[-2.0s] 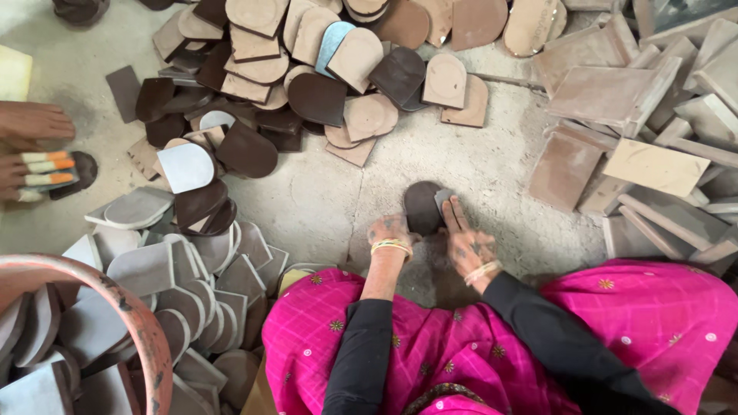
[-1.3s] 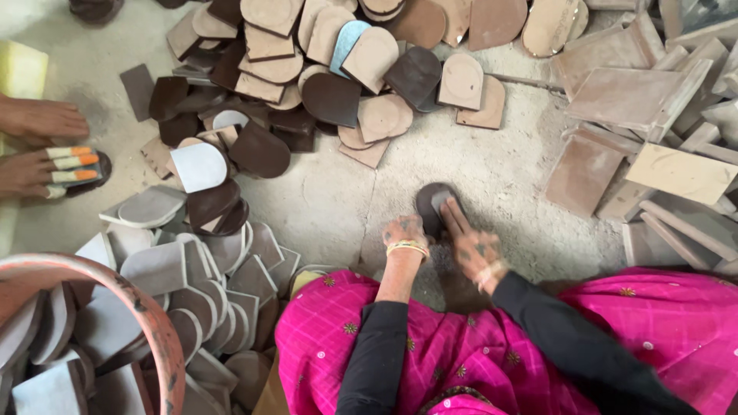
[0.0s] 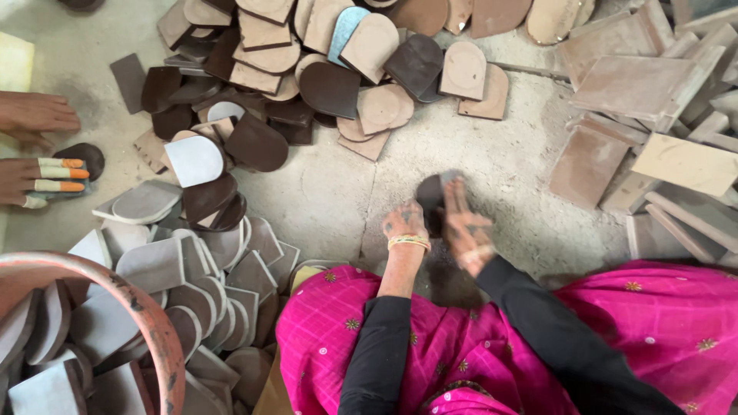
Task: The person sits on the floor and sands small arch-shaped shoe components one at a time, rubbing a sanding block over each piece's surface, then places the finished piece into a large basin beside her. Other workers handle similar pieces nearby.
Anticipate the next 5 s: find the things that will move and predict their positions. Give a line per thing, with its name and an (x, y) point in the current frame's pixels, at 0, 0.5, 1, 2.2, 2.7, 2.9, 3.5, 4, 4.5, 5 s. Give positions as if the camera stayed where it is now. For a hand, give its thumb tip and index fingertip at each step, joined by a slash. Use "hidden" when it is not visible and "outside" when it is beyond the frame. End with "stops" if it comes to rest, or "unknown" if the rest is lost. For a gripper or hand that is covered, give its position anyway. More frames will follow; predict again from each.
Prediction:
small grey sanding block: (452, 184) (429, 177) (435, 194) (448, 212) (456, 217) (463, 221) (475, 216) (450, 200) (423, 193) (441, 183)
left hand: (420, 216)/(415, 196) (413, 221)/(404, 200) (417, 225)/(410, 201) (412, 210)/(402, 184) (438, 218)/(432, 197) (452, 216)/(445, 204) (433, 219)/(441, 173) (420, 220)/(410, 194) (412, 216)/(412, 205) (424, 223)/(414, 213)
right hand: (452, 219)/(446, 179) (452, 217)/(440, 177) (443, 227)/(425, 194) (475, 234)/(452, 201) (470, 233)/(460, 218) (480, 229)/(466, 214) (489, 230)/(487, 213) (466, 238)/(450, 206) (444, 218)/(426, 194) (462, 224)/(447, 195)

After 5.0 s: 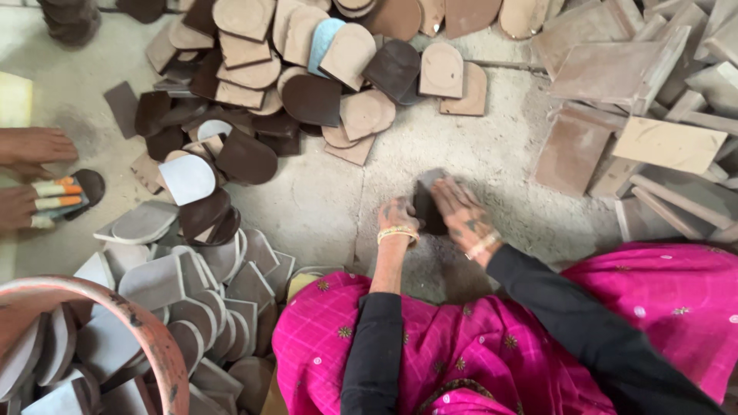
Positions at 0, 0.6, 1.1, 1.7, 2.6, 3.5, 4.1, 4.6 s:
dark brown arch-shaped heel piece: (431, 206) (432, 205) (449, 181) (458, 174) (425, 199) (433, 206) (438, 199) (439, 198)
small grey sanding block: (434, 182) (446, 179) (428, 165) (464, 152) (441, 198) (442, 185) (419, 183) (415, 202)
left hand: (422, 223)/(411, 214) (415, 221)/(410, 206) (432, 203)/(420, 180) (442, 190)/(425, 159) (415, 224)/(399, 183) (428, 234)/(409, 200) (421, 235)/(409, 207) (407, 215)/(388, 196)
right hand: (457, 221)/(440, 193) (454, 212)/(439, 183) (448, 199)/(430, 176) (471, 186)/(457, 163) (446, 231)/(436, 200) (467, 215)/(450, 184) (440, 212)/(422, 186) (437, 224)/(413, 203)

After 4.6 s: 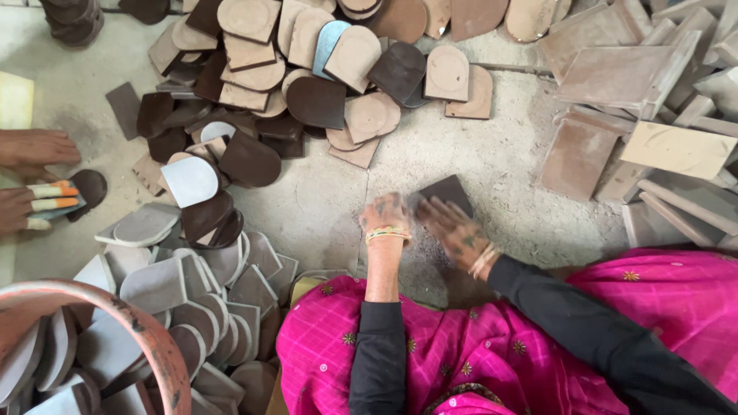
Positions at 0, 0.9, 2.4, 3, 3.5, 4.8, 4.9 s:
small grey sanding block: (419, 205) (415, 192) (445, 203) (439, 193) (415, 211) stops
left hand: (410, 218)/(391, 199) (398, 180)/(393, 173) (433, 232)/(419, 180) (429, 220)/(404, 168) (408, 201)/(387, 158) (393, 186)/(386, 156) (393, 187)/(384, 155)
right hand: (441, 228)/(416, 206) (433, 218)/(418, 195) (459, 228)/(448, 196) (459, 228)/(445, 201) (436, 229)/(418, 211) (440, 222)/(419, 202) (437, 223)/(415, 206)

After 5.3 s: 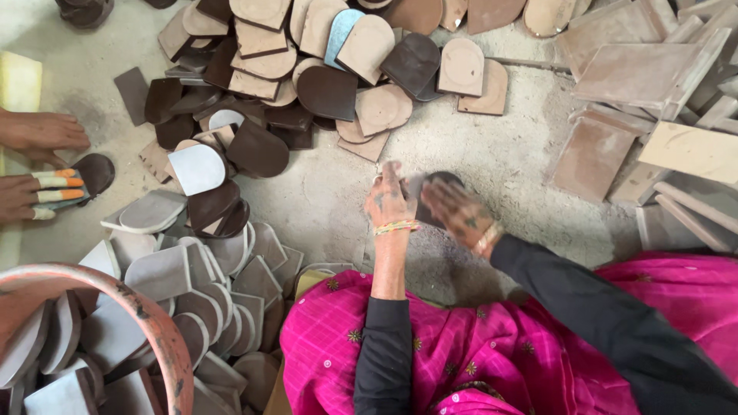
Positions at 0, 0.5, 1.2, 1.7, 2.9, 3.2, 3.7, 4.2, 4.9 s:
small grey sanding block: (420, 188) (435, 179) (430, 181) (435, 177) (456, 183) (459, 203) (458, 202) (469, 203) (432, 193)
left hand: (403, 187)/(395, 170) (422, 229)/(417, 219) (418, 230)/(411, 218) (417, 219)/(408, 212) (335, 195)/(324, 184) (344, 194)/(331, 181) (343, 195)/(328, 182) (349, 195)/(335, 179) (363, 199)/(348, 181)
right hand: (441, 214)/(423, 196) (450, 221)/(441, 185) (454, 213)/(438, 183) (459, 214)/(442, 185) (475, 226)/(462, 191) (472, 242)/(462, 214) (477, 242)/(457, 215) (481, 238)/(474, 209) (453, 216)/(438, 196)

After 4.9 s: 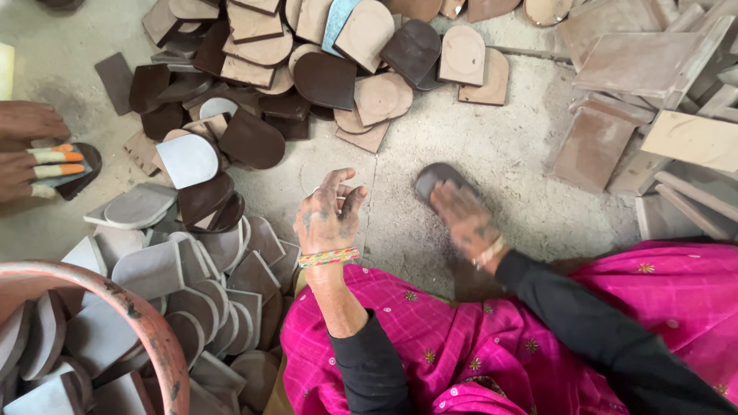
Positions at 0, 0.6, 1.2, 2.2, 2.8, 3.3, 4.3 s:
dark brown arch-shaped heel piece: (446, 190) (446, 188) (436, 190) (439, 191) (403, 195) (405, 219) (430, 220)
small grey sanding block: (429, 186) (413, 189) (420, 160) (441, 201) (453, 231) (443, 222) (450, 198)
left hand: (362, 191)/(347, 172) (373, 195)/(358, 172) (380, 202)/(364, 177) (407, 198)/(398, 167) (422, 213)/(427, 172) (420, 229)/(401, 190) (436, 232)/(432, 216)
right hand: (450, 208)/(435, 188) (437, 204)/(421, 182) (435, 192)/(428, 170) (461, 231)/(450, 205) (469, 249)/(464, 228) (459, 233)/(455, 216) (460, 231)/(452, 204)

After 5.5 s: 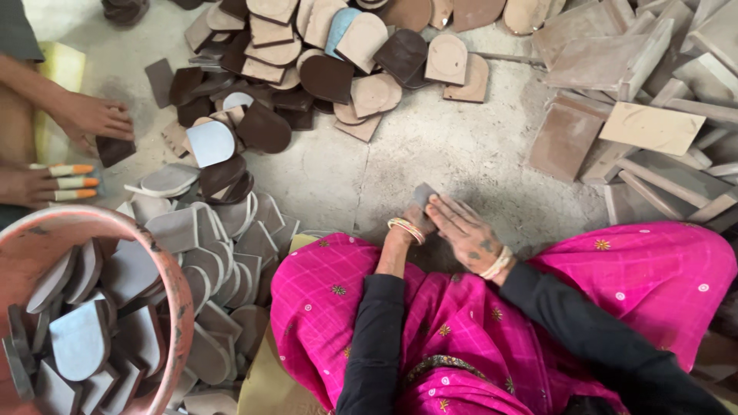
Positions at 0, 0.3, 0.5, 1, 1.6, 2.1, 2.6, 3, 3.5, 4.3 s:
dark brown arch-shaped heel piece: (428, 217) (438, 209) (429, 210) (441, 208) (436, 214) (443, 214) (435, 216) (436, 215) (429, 224) (436, 223)
small grey sanding block: (426, 196) (449, 194) (418, 190) (459, 188) (447, 190) (420, 206) (447, 188) (446, 185) (425, 204) (438, 198)
left hand: (446, 221)/(442, 211) (451, 227)/(448, 215) (447, 222)/(444, 204) (446, 223)/(444, 200) (442, 226)/(446, 207) (438, 227)/(435, 217) (436, 224)/(442, 205) (444, 223)/(448, 199) (434, 235)/(431, 214) (444, 238)/(441, 207)
right hand: (446, 231)/(434, 206) (462, 227)/(451, 202) (444, 224)/(428, 200) (467, 214)/(467, 190) (463, 229)/(449, 196) (455, 239)/(435, 208) (462, 231)/(445, 197) (466, 220)/(455, 187) (456, 242)/(430, 213) (468, 232)/(450, 200)

